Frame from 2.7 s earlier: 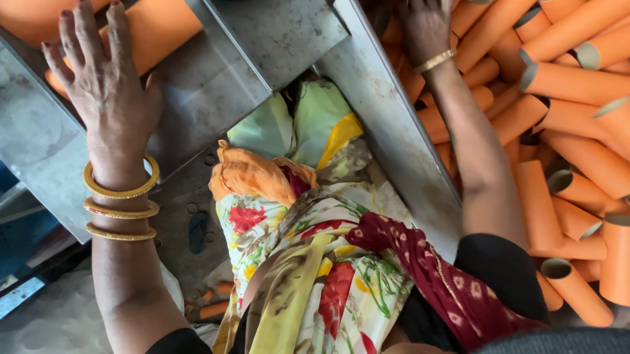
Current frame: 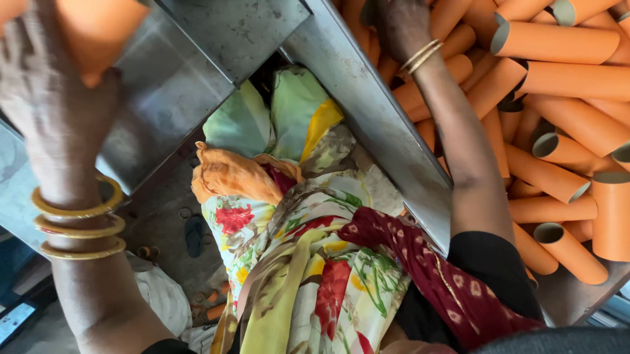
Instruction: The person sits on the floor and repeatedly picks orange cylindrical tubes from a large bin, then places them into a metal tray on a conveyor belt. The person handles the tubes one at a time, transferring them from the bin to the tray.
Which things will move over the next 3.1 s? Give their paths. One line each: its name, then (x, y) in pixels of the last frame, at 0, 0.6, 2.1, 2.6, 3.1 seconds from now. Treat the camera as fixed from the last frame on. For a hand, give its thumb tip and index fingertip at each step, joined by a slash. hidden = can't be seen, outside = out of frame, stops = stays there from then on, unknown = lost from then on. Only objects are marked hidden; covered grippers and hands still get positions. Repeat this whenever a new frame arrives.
orange cardboard tube: (98, 34) outside hidden hidden hidden
orange cardboard tube: hidden outside hidden (58, 47) (17, 12)
left hand: (98, 87)/(42, 7) (175, 73)/outside unknown
right hand: (376, 19)/(377, 5) (468, 13)/(473, 7) unknown

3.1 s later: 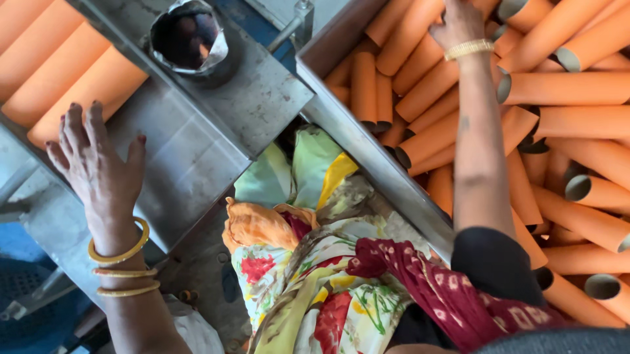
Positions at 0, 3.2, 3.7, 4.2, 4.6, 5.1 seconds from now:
orange cardboard tube: hidden (497, 122) (311, 149) (124, 115) (121, 113) (116, 124)

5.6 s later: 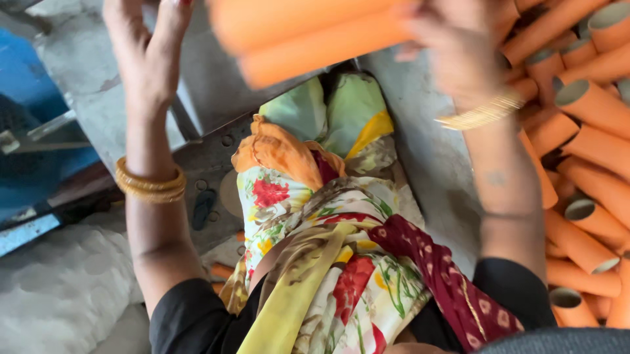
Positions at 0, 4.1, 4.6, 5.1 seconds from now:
orange cardboard tube: hidden (576, 96) (492, 29) outside
orange cardboard tube: hidden hidden (495, 126) (569, 99)
left hand: (186, 13)/outside (408, 159)/(445, 84) unknown
right hand: (418, 23)/(414, 10) (531, 168)/(565, 151) (490, 129)/(504, 112) outside/(629, 128)

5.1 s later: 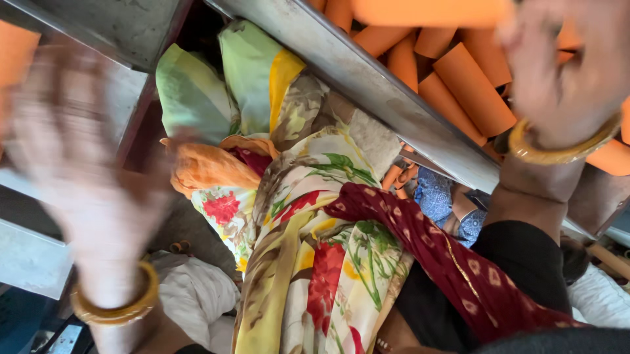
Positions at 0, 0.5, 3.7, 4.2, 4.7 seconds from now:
orange cardboard tube: (433, 11) (73, 80) hidden hidden hidden
orange cardboard tube: hidden hidden hidden (294, 4) (9, 64)
left hand: (178, 135)/(92, 75) (96, 146)/(25, 105) unknown
right hand: (519, 33)/(508, 18) (433, 38)/(445, 2) unknown

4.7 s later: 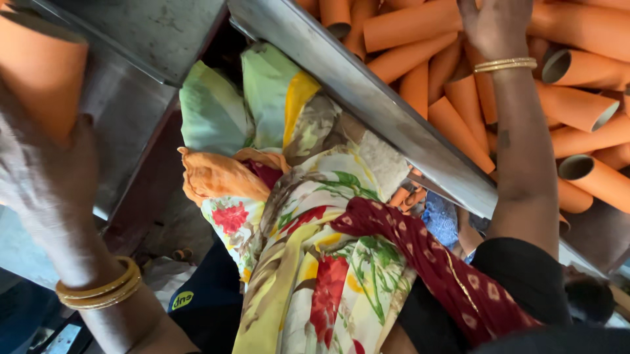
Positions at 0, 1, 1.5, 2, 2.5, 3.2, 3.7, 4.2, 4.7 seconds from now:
orange cardboard tube: (41, 81) outside stops
orange cardboard tube: hidden (166, 85) (64, 119) outside stops
orange cardboard tube: hidden outside (378, 12) hidden (57, 138) outside outside stops
orange cardboard tube: hidden hidden hidden hidden (381, 106) (404, 20) (216, 130) (44, 133) (9, 107)
left hand: (80, 128)/outside (180, 136)/(119, 58) (99, 152)/(18, 97) (241, 178)/(210, 128) (127, 169)/(43, 107) (138, 161)/(52, 103) (227, 175)/(180, 107) (76, 176)/(1, 132) (72, 162)/outside
right hand: (467, 6)/outside (368, 23)/outside (397, 53)/(413, 15) (355, 106)/(373, 21) (391, 117)/(376, 83) (393, 62)/outside (332, 109)/(334, 47) (442, 51)/(444, 28) outside

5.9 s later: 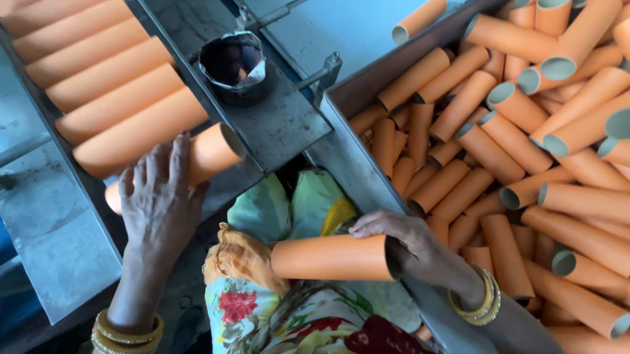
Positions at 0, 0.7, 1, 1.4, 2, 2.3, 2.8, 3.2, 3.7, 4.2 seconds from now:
orange cardboard tube: (182, 165) (156, 128) stops
orange cardboard tube: (335, 258) (345, 217) (222, 156) (181, 154) (166, 149) (153, 125) stops
orange cardboard tube: hidden hidden hidden hidden hidden (505, 211) (337, 233) (165, 146) (190, 130) (190, 130)
orange cardboard tube: hidden hidden hidden hidden hidden (515, 185) (357, 178) (362, 170) (314, 216) (162, 142)
left hand: (207, 188)/(183, 136) (313, 263)/(314, 197) (223, 191)/(192, 136) (187, 175)/(156, 130) (194, 177)/(162, 132) (240, 190)/(221, 145) (311, 241)/(329, 212) (174, 172)/(149, 118) (287, 243)/(288, 183) (170, 171)/(138, 121)
right hand: (384, 245)/(362, 234) (413, 198)/(400, 183) (455, 203)/(461, 185) (454, 232)/(459, 221) (462, 249)/(466, 243) (536, 205)/(531, 192) (415, 216)/(399, 208) (408, 209)/(394, 202) (366, 239)/(351, 236) (452, 180)/(464, 165)

